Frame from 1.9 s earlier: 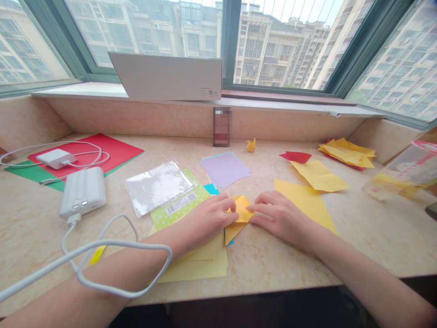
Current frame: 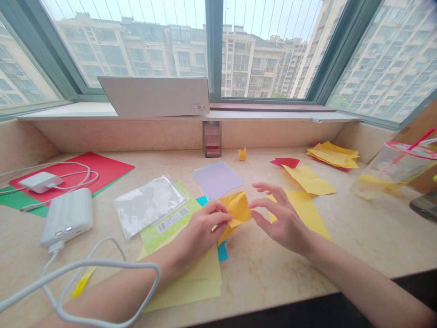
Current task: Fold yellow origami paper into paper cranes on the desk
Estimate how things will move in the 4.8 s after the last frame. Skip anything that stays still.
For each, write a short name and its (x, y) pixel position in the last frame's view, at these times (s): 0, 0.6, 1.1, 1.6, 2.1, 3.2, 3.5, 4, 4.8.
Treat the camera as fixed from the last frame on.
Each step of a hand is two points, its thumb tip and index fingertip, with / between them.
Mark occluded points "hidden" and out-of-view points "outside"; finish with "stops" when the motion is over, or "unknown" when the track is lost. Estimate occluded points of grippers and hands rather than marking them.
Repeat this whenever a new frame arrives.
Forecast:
partly folded yellow origami paper: (235, 211) (234, 224) (232, 226) (234, 226) (235, 229) (236, 228) (237, 225) (240, 218) (239, 219)
left hand: (226, 221)/(235, 223) (231, 241)/(228, 245) (225, 245)/(227, 247) (227, 257)/(231, 246) (225, 236)/(222, 238) (225, 228)/(222, 239) (231, 235)/(223, 248) (239, 257)/(244, 243) (243, 268)/(246, 242)
right hand: (253, 215)/(249, 210) (247, 232)/(242, 235) (239, 223)/(245, 228) (239, 220)/(226, 207) (236, 224)/(235, 230) (248, 230)/(239, 227) (246, 231)/(238, 221) (244, 221)/(238, 206) (243, 211)/(237, 198)

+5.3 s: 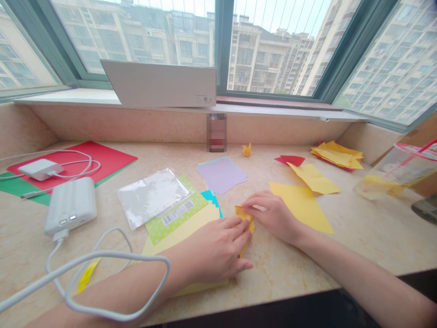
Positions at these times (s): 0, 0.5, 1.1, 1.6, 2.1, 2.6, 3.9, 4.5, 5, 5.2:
partly folded yellow origami paper: (246, 220) (247, 222) (245, 222) (245, 230) (246, 231) (245, 221) (245, 229) stops
left hand: (253, 268)/(254, 239) (255, 271)/(253, 245) (253, 260)/(251, 249) (240, 224)/(242, 223) (245, 227)/(240, 218) (252, 244)/(246, 246) unknown
right hand: (245, 207)/(241, 209) (249, 206)/(245, 206) (247, 218)/(242, 219) (251, 218)/(243, 217) (252, 221)/(249, 225) (248, 224)/(247, 226) (256, 231)/(235, 221) (262, 227)/(243, 220) (263, 225)/(247, 219) (264, 226)/(246, 217)

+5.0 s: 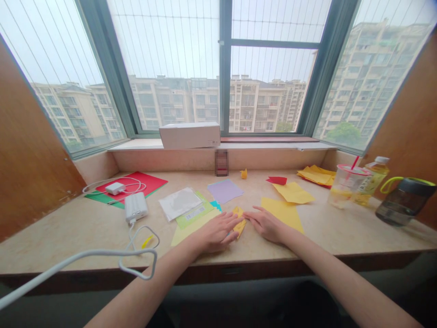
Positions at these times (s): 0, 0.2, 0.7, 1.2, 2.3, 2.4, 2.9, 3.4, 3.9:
partly folded yellow origami paper: (239, 222) (240, 223) (240, 221) (240, 220) (233, 199) stops
left hand: (240, 235)/(245, 224) (241, 235)/(247, 227) (241, 239)/(248, 225) (243, 238)/(248, 227) (233, 202)/(232, 193) (232, 199)/(234, 196) (228, 194)/(235, 196) (229, 194)/(236, 198) (228, 194)/(235, 199)
right hand: (251, 220)/(241, 218) (252, 221)/(240, 215) (249, 222)/(239, 221) (248, 219)/(241, 222) (240, 192)/(238, 192) (241, 192)/(240, 188) (241, 193)/(240, 187) (243, 194)/(242, 195) (239, 200)/(234, 189)

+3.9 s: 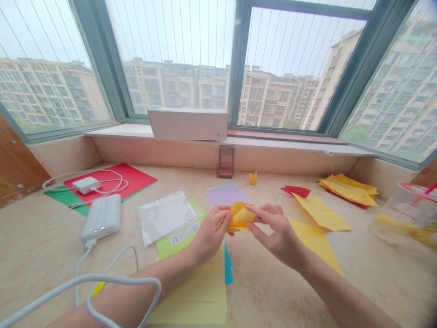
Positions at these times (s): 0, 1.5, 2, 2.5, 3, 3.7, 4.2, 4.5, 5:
partly folded yellow origami paper: (240, 217) (237, 222) (233, 215) (239, 212) (239, 210) (236, 225) (236, 228) (239, 228) (243, 232)
left hand: (235, 214)/(243, 221) (250, 244)/(250, 221) (232, 216)/(242, 208) (233, 221)/(238, 199) (241, 224)/(221, 193) (234, 221)/(238, 204) (240, 230)/(241, 212) (240, 229)/(245, 210) (236, 215)/(240, 216)
right hand: (251, 224)/(244, 207) (241, 243)/(230, 225) (247, 228)/(241, 228) (252, 216)/(251, 220) (248, 218)/(247, 223) (244, 224)/(245, 218) (246, 225)/(237, 215) (250, 221)/(244, 214) (245, 227)/(243, 223)

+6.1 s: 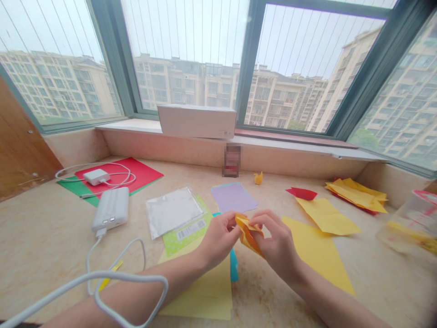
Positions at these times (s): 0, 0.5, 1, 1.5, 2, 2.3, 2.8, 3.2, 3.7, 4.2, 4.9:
partly folded yellow origami paper: (248, 231) (247, 224) (246, 219) (246, 217) (254, 230) (252, 230) (254, 238) (255, 240) (259, 245) (263, 255) (264, 260)
left hand: (249, 227)/(254, 225) (245, 216)/(252, 218) (243, 215)/(253, 207) (240, 216)/(238, 195) (252, 233)/(249, 225) (246, 231)/(249, 220) (247, 225)/(247, 219) (249, 225)/(249, 230) (251, 230)/(249, 239) (257, 241)/(249, 252) (259, 242)/(248, 253)
right hand: (251, 225)/(250, 228) (248, 229)/(243, 216) (252, 226)/(242, 215) (257, 216)/(257, 209) (258, 222)/(253, 221) (255, 225)/(250, 223) (255, 228)/(250, 225) (255, 231)/(250, 224) (257, 233)/(251, 225) (256, 237)/(249, 225) (260, 247)/(247, 231)

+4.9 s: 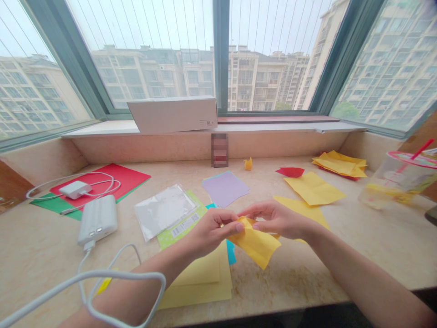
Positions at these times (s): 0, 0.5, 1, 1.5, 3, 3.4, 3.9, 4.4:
partly folded yellow origami paper: (255, 241) (258, 248) (252, 241) (236, 208) stops
left hand: (247, 226)/(240, 238) (250, 235)/(242, 245) (247, 227)/(243, 238) (230, 205)/(232, 193) (230, 212)/(235, 212) (228, 210)/(232, 211) (231, 208)/(232, 194) (241, 211)/(241, 200)
right hand: (250, 231)/(237, 217) (249, 232)/(237, 219) (247, 227)/(234, 213) (250, 215)/(249, 210) (244, 211)/(249, 225) (243, 215)/(242, 223) (243, 224)/(233, 220) (246, 214)/(244, 218)

